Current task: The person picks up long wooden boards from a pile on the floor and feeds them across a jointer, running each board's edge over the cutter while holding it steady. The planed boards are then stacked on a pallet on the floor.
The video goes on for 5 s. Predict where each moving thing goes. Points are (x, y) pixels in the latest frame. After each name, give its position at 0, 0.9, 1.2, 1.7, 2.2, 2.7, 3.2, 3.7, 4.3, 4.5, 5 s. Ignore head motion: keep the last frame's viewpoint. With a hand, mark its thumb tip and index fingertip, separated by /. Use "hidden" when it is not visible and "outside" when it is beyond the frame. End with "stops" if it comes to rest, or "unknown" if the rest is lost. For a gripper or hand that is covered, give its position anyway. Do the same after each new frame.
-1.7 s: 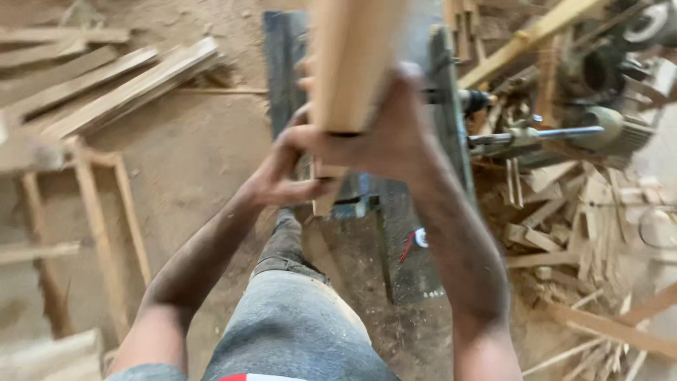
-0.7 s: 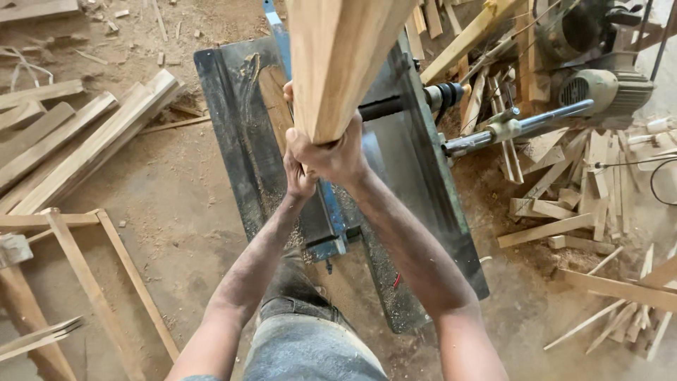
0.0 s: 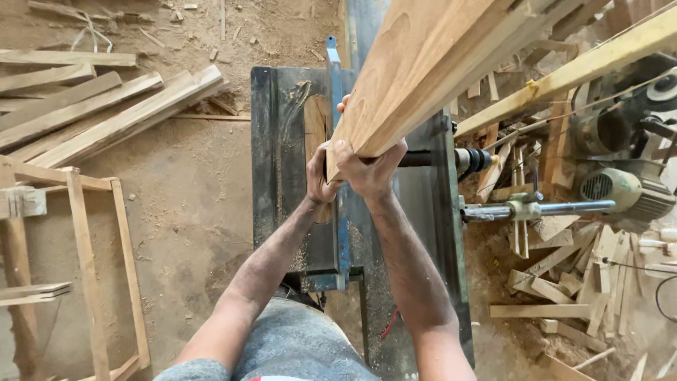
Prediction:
brown wooden board: (413, 74) outside outside (203, 75) (396, 106) (408, 91) (408, 65) (399, 24) (286, 0) (223, 40) (121, 253)
left hand: (344, 177)/(337, 140) (344, 102)/(338, 77) (313, 114)/(321, 80) (328, 192)/(333, 172) (345, 200)/(338, 157) (344, 175)/(336, 144) (351, 166)/(336, 129) (349, 136)/(337, 104) (288, 35)/(296, 41) (218, 65)/(243, 78) (135, 279)/(170, 267)
right hand: (345, 142)/(363, 99) (345, 36)/(353, 1) (342, 17)/outside (271, 203)/(311, 113) (347, 168)/(358, 132) (346, 143)/(356, 113) (346, 119)/(357, 87) (349, 70)/(363, 35) outside (264, 109)/(272, 96) (186, 311)/(181, 312)

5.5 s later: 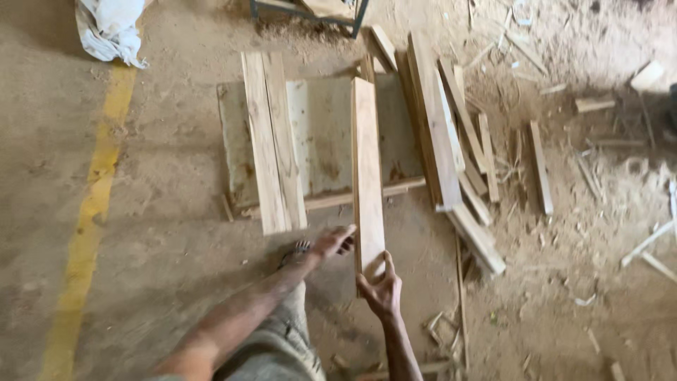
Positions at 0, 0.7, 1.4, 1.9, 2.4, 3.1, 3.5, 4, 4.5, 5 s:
brown wooden board: (367, 180) (335, 157) stops
pale wooden board: (286, 140) (286, 140) (307, 194) (411, 283) outside outside outside outside outside outside
left hand: (357, 223)/(363, 230) (275, 231)/(267, 232) (329, 205)/(339, 214) outside/(444, 377) outside outside outside outside outside outside
right hand: (356, 272)/(387, 249) (290, 216)/(299, 224) (344, 314)/(356, 295) outside unknown

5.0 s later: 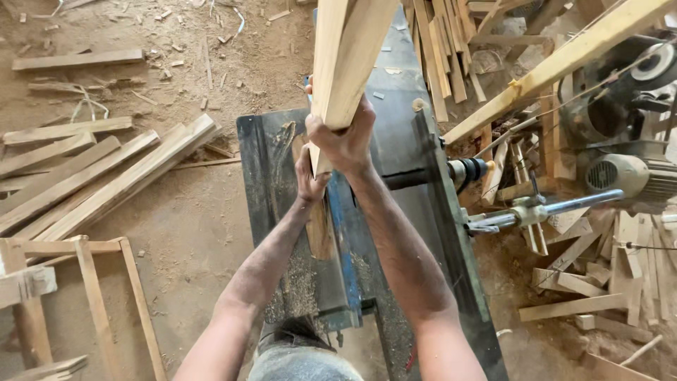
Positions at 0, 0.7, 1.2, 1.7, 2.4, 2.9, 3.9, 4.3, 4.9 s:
pale wooden board: (344, 69) (297, 106) (288, 162) (355, 140) (353, 62) (262, 41) (86, 215) (335, 170) (370, 131)
left hand: (330, 173)/(322, 145) (306, 223)/(313, 183) (317, 240)/(325, 201) (344, 219)/(338, 196) (335, 178)/(321, 147) (274, 84)/(276, 71) (306, 273)/(300, 251) (336, 259)/(330, 206) (337, 224)/(327, 185)
right hand: (316, 116)/(320, 83) (303, 121)/(284, 77) (291, 248)/(323, 188) (323, 210)/(328, 173) (316, 129)/(322, 92) (299, 89)/(310, 35) outside/(70, 342) (295, 252)/(305, 221) (338, 152)/(384, 127)

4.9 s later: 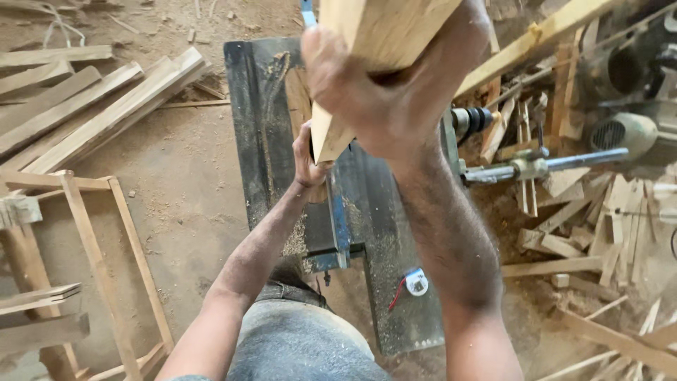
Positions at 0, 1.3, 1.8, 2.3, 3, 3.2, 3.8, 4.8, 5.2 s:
pale wooden board: (376, 42) (258, 36) (357, 67) (397, 59) (384, 2) outside outside (38, 300) outside
left hand: (332, 160)/(323, 119) (315, 182)/(309, 158) (338, 190)/(319, 137) (337, 169)/(323, 125) (334, 134)/(318, 92) (333, 115)/(318, 77) outside (22, 356)/(47, 327) outside
right hand: (336, 41)/outside outside (310, 122)/(323, 57) (330, 92)/(415, 44) (342, 2)/outside outside outside (124, 344)/(107, 298) (28, 366)/outside

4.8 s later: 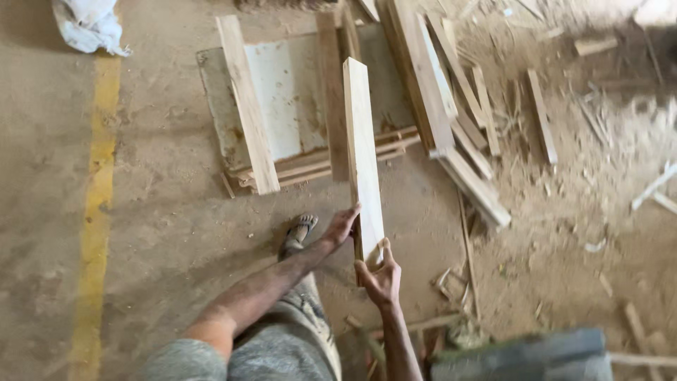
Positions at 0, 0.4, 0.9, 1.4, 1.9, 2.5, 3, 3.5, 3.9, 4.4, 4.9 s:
pale wooden board: (363, 164) (335, 99) (330, 132) stops
pale wooden board: (248, 104) (238, 84) (256, 92) (341, 147) outside outside outside outside outside outside outside
left hand: (364, 198)/(372, 201) (279, 154)/(245, 138) (279, 152)/(287, 155) (341, 217)/(348, 198) outside outside outside outside outside outside outside
right hand: (359, 262)/(387, 239) (325, 168)/(355, 149) (299, 202)/(318, 186) (329, 301)/(346, 290) outside outside outside outside outside outside outside

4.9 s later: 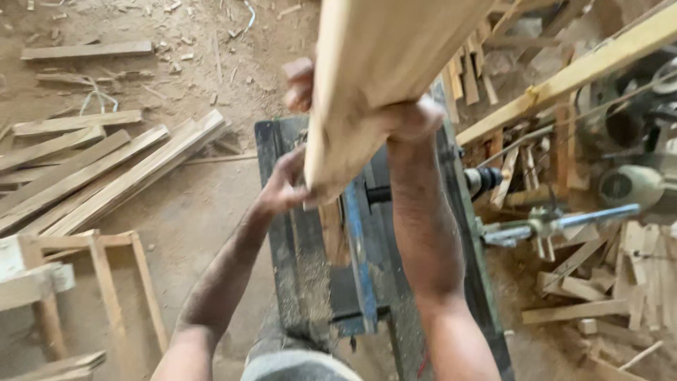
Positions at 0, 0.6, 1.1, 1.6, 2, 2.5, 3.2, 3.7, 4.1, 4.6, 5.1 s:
pale wooden board: (376, 74) (376, 180) (406, 147) (412, 114) (412, 92) (368, 10) (212, 197) (141, 223) (373, 182) (404, 149) (401, 117)
left hand: (316, 193)/(323, 145) (367, 247)/(363, 223) (360, 240)/(350, 203) (358, 224)/(345, 179) (357, 203)/(342, 166) (347, 136)/(335, 110) (150, 219)/(200, 194) (322, 284)/(316, 255) (354, 272)/(346, 214) (356, 244)/(348, 205) (356, 227)/(344, 185)
right hand: (352, 126)/(329, 60) (346, 252)/(360, 199) (358, 225)/(375, 182) (357, 192)/(370, 150) (356, 168)/(365, 126) (330, 63)/(341, 30) (196, 234)/(176, 179) outside/(200, 294) (341, 251)/(369, 202) (374, 224)/(395, 177) (370, 187)/(389, 131)

